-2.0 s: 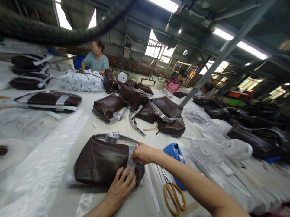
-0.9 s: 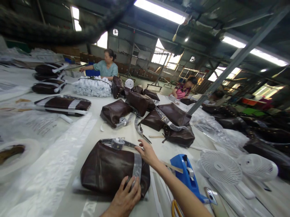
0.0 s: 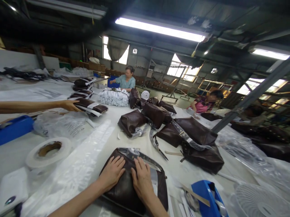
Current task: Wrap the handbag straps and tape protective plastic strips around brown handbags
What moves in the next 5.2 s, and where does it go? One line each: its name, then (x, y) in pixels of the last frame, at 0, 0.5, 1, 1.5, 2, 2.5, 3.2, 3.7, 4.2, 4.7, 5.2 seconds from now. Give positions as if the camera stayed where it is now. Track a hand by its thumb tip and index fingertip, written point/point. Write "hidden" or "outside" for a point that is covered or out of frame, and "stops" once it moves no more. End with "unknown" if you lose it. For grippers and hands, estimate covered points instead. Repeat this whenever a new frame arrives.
left hand: (123, 168)/(127, 161) (129, 152)/(126, 150) (129, 153)/(126, 150) (127, 154)/(124, 151) (128, 156)/(126, 153) (128, 154)/(126, 151) (127, 153)/(125, 151) (127, 155)/(125, 152) (128, 152)/(126, 150) (123, 134)/(124, 133) (130, 137)/(128, 139)
right hand: (134, 170)/(134, 159) (121, 172)/(125, 160) (122, 171)/(125, 160) (122, 171)/(125, 161) (122, 172)/(126, 162) (122, 172)/(126, 161) stops

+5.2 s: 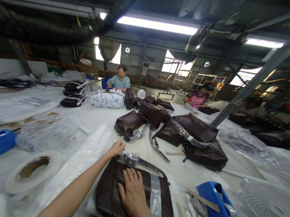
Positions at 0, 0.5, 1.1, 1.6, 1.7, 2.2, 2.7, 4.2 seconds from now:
brown leather handbag: (134, 190) (134, 188) (134, 185) (133, 192) (132, 193) (129, 199) (129, 198) (127, 195)
clear plastic strip: (122, 146) (125, 144) (121, 151) (120, 173) (118, 175) (113, 188) (110, 192) (109, 197)
left hand: (127, 142)/(125, 144) (118, 144)/(119, 139) (125, 144)/(124, 147) (114, 185)/(121, 184) (111, 189)/(120, 187) (103, 210)/(113, 205) outside/(104, 195) outside
right hand: (120, 182)/(123, 169) (119, 183)/(123, 169) (120, 182)/(123, 169) (123, 183)/(126, 167) (122, 184)/(122, 171) (116, 198)/(111, 195) (115, 203)/(108, 200) (106, 193)/(106, 179)

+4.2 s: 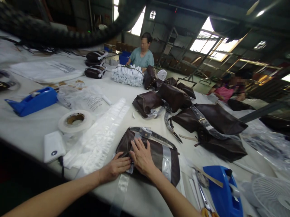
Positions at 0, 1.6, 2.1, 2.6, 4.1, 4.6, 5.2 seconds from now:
brown leather handbag: (147, 157) hidden hidden (152, 150) (150, 161) (149, 171) (151, 168)
clear plastic strip: (133, 154) hidden hidden (137, 142) (134, 156) (132, 164) (134, 161)

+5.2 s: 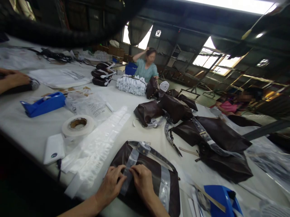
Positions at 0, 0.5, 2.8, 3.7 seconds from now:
brown leather handbag: (146, 179) (145, 178) (132, 177) (143, 181)
clear plastic strip: (129, 169) (131, 165) (126, 164) (129, 165)
left hand: (125, 176)/(126, 166) (124, 183)/(131, 176) (121, 197)/(127, 182) (127, 192)/(131, 177)
right hand: (132, 168)/(129, 171) (133, 166)/(131, 169) outside (132, 166)/(131, 167)

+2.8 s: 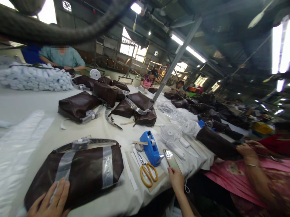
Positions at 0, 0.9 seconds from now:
brown leather handbag: (78, 174) (88, 167)
left hand: (69, 201)/(72, 182) (72, 190)/(73, 175)
right hand: (170, 167)/(169, 170) (65, 165)/(65, 166)

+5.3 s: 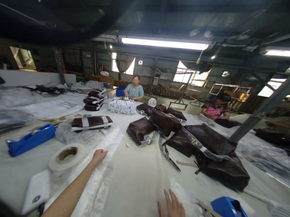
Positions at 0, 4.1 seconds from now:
clear plastic strip: (102, 158) (156, 194)
left hand: (107, 151)/(105, 152) (95, 176)/(95, 178)
right hand: (160, 200)/(163, 190) outside

